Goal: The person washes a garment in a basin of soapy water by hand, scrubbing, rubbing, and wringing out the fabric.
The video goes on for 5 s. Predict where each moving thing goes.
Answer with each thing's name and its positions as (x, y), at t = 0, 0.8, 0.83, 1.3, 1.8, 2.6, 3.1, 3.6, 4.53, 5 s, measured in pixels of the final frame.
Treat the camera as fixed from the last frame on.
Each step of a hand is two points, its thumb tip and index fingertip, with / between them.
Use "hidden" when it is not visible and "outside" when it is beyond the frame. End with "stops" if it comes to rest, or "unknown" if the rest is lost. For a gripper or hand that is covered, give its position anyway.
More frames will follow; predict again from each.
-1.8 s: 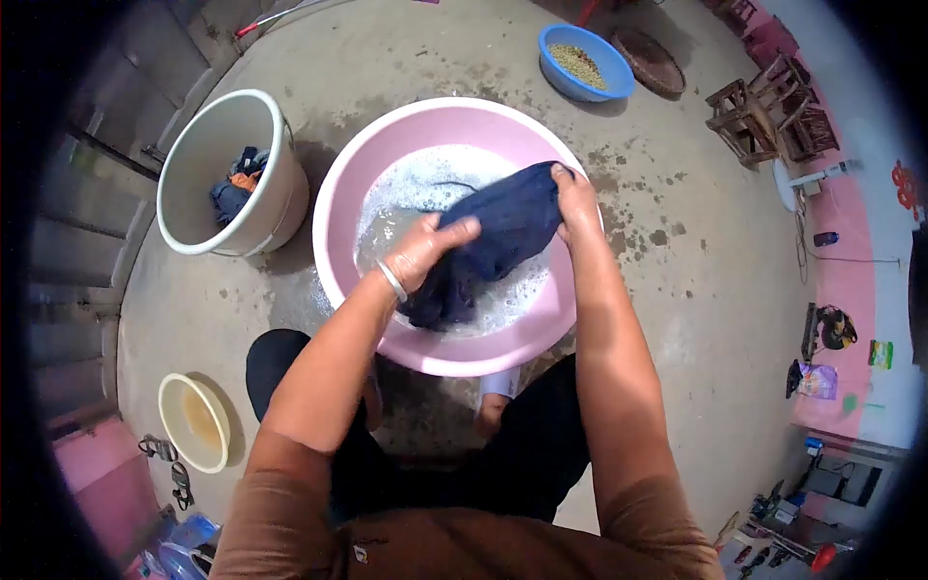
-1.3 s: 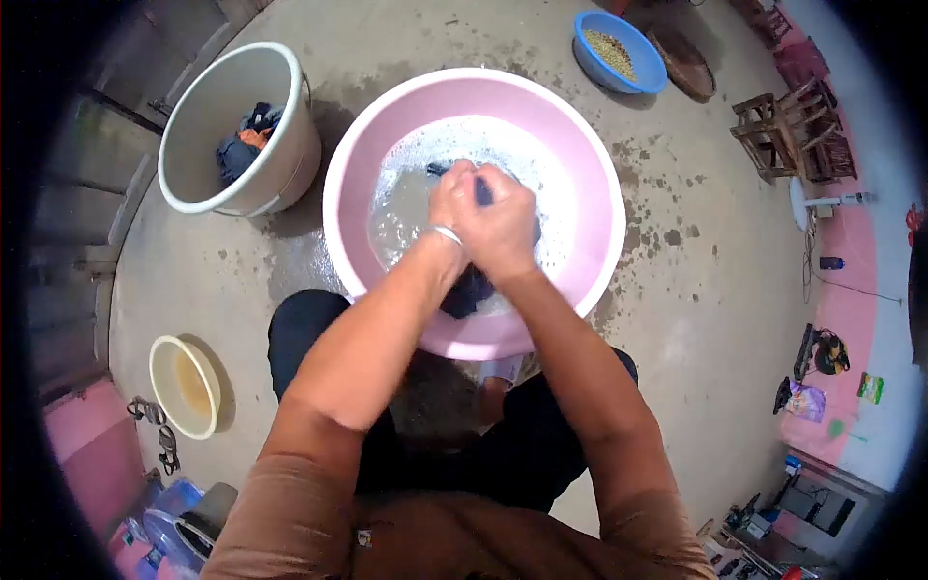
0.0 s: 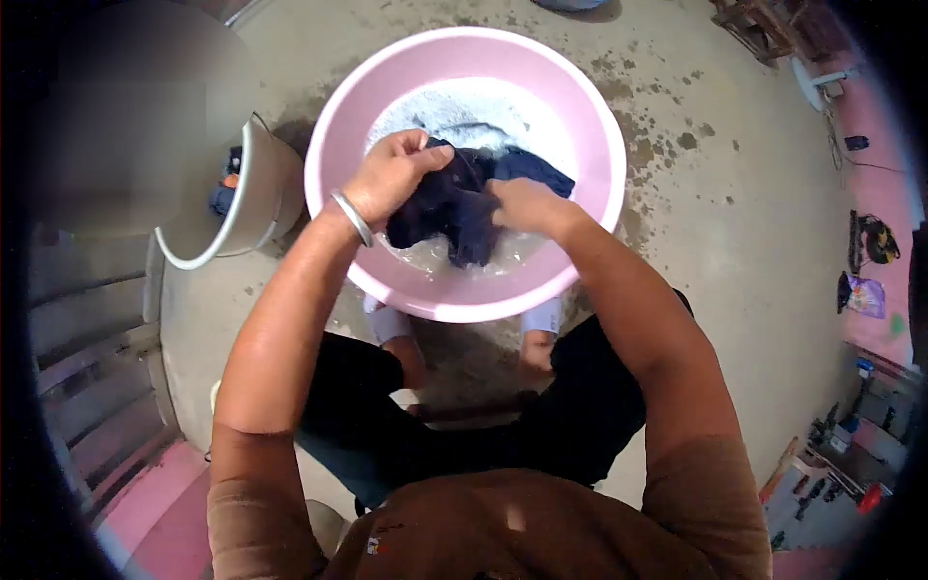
dark navy garment: (461, 203) (512, 172) (512, 182) (466, 190) (490, 137) (467, 181) (476, 187) (501, 170) (501, 165) (520, 169)
left hand: (446, 157)/(439, 164) (411, 102)/(433, 115) (420, 106)/(442, 113) (407, 104)/(437, 119) (432, 159)/(430, 142) (412, 132)/(437, 127) (445, 151)/(450, 149) (402, 136)/(432, 122) (477, 179)/(465, 154) (396, 93)/(434, 93)
right hand: (497, 224)/(496, 205) (420, 142)/(431, 145) (431, 128)/(442, 135) (466, 117)/(472, 121) (522, 81)/(518, 68) (450, 93)/(458, 102) (451, 153)/(480, 154) (377, 166)/(399, 135) (506, 89)/(494, 90) (432, 113)/(436, 85)

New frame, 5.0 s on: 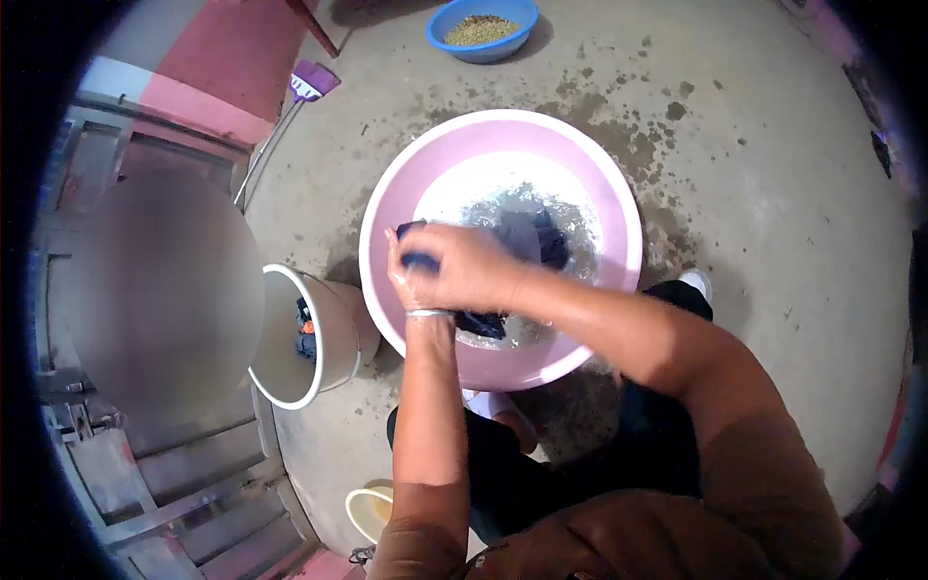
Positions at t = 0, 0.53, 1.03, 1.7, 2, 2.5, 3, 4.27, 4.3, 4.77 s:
dark navy garment: (516, 249) (515, 259) (515, 275) (515, 251) (515, 258) (491, 256) (487, 258) (490, 264) (490, 264) (492, 288)
left hand: (397, 233)/(425, 219) (408, 249)/(433, 228) (499, 279)/(485, 257) (420, 247)/(443, 231) (408, 250)/(442, 233) (420, 240)/(444, 230) (423, 243)/(438, 238) (464, 277)/(468, 258) (460, 272)/(466, 254) (442, 252)/(458, 239)
right hand: (424, 246)/(417, 220) (406, 259)/(419, 250) (446, 234)/(455, 223) (417, 260)/(420, 242) (414, 263)/(426, 254) (465, 160)/(468, 183) (454, 177)/(462, 185) (444, 208)/(456, 210) (445, 207)/(457, 209) (437, 219)/(453, 227)

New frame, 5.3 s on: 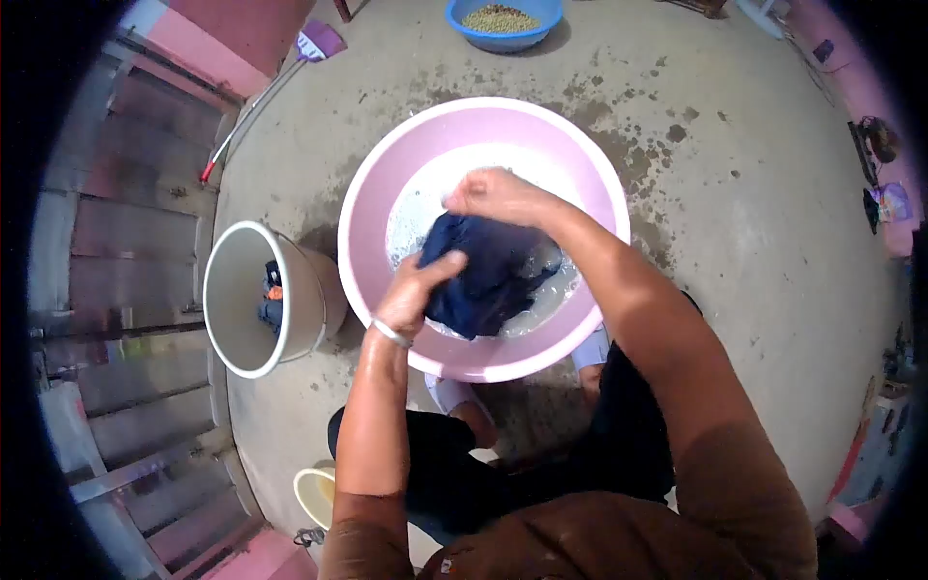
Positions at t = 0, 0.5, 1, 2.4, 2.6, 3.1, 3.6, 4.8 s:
dark navy garment: (481, 273) (487, 250) (484, 287) (453, 270) (445, 277) (460, 290) (468, 304) (464, 294)
left hand: (457, 252)/(463, 248) (390, 229)/(416, 217) (415, 234)/(442, 233) (382, 220)/(402, 219) (353, 228)/(367, 227) (410, 220)/(424, 209) (463, 253)/(466, 255) (441, 221)/(463, 221)
right hand: (450, 211)/(468, 210) (385, 263)/(386, 255) (447, 200)/(457, 208) (434, 203)/(454, 213) (471, 257)/(481, 248) (401, 222)/(410, 221) (442, 211)/(456, 222) (445, 181)/(457, 194)

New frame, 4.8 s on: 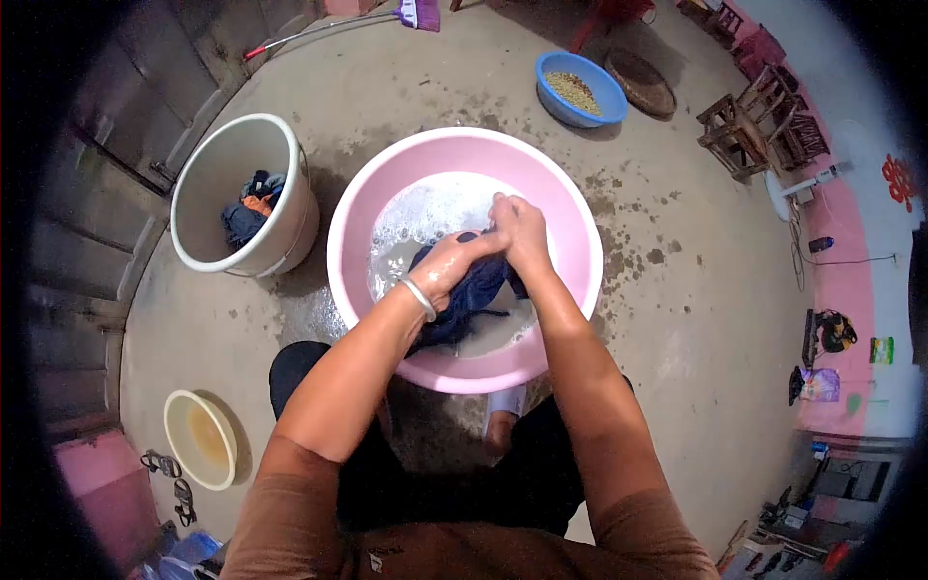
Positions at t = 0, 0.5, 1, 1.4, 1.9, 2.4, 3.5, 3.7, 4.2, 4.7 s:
dark navy garment: (464, 296) (458, 261) (450, 313) (445, 256) (444, 286) (455, 291) (456, 281) (452, 291) (444, 305) (470, 229)
left hand: (491, 227)/(500, 237) (426, 211)/(432, 212) (443, 229)/(445, 240) (425, 222)/(403, 216) (422, 225)/(429, 224) (448, 232)/(453, 234) (446, 252)/(436, 239) (433, 288)/(426, 263) (400, 295)/(411, 270) (463, 256)/(453, 221)
right hand: (499, 198)/(496, 214) (499, 226)/(491, 206) (451, 234)/(452, 236) (518, 217)/(535, 213) (482, 227)/(486, 220) (447, 210)/(454, 215) (501, 238)/(501, 234) (483, 262)/(479, 240) (486, 322)/(491, 310) (540, 234)/(546, 231)

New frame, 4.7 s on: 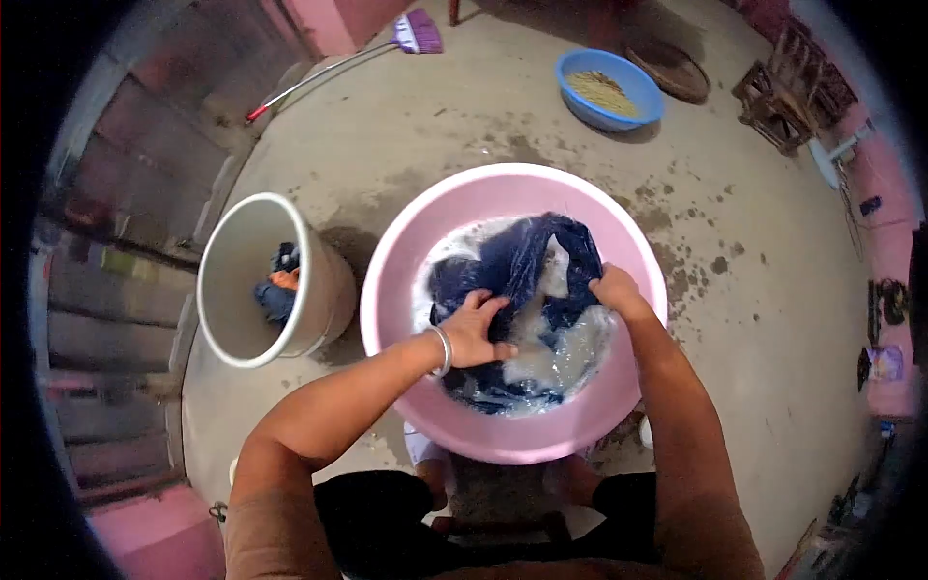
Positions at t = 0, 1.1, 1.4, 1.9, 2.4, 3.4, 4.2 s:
dark navy garment: (513, 290) (523, 324) (499, 308) (507, 327) (514, 346) (495, 335) (503, 312)
left hand: (507, 335)/(492, 291) (507, 272)/(522, 277) (481, 266)/(500, 277) (474, 294)/(482, 290) (506, 311)/(518, 291) (476, 280)/(472, 277) (469, 287)/(464, 287)
right hand: (594, 278)/(600, 270) (481, 297)/(499, 288) (555, 265)/(566, 253) (462, 332)/(470, 317) (548, 346)/(549, 330) (531, 275)/(537, 277) (535, 266)/(545, 254)

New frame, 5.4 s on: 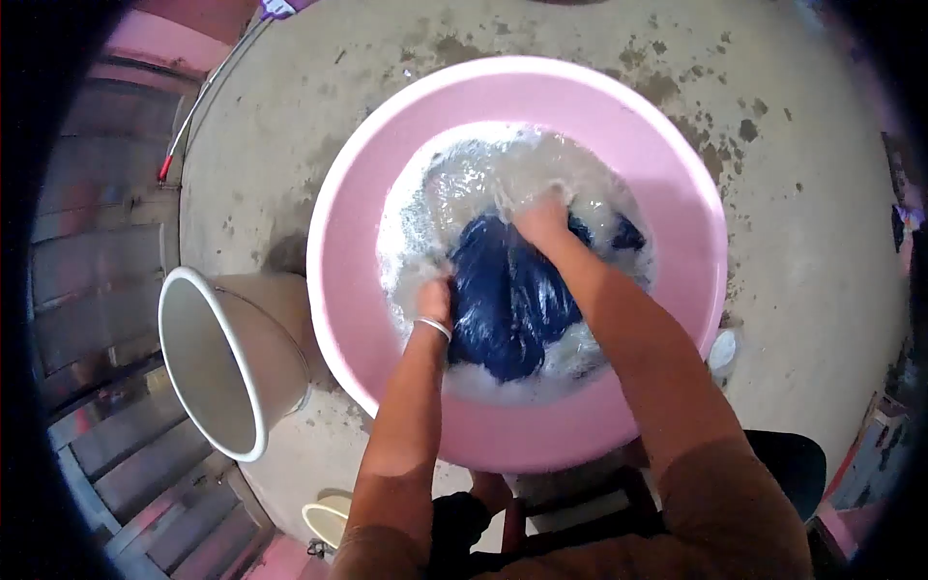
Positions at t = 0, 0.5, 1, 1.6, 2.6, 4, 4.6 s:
dark navy garment: (508, 293) (523, 286) (536, 272) (565, 299) (566, 318) (548, 339) (555, 348)
left hand: (450, 263)/(447, 261) (476, 240)/(483, 234) (472, 284)/(493, 279) (526, 370)/(523, 358) (539, 298)/(529, 287) (516, 322)/(520, 299) (480, 353)/(481, 343)
right hand: (509, 217)/(508, 203) (523, 204)/(533, 197) (508, 292)/(511, 277) (594, 272)/(615, 260) (602, 224)/(607, 227) (593, 327)/(581, 315) (643, 362)/(630, 351)

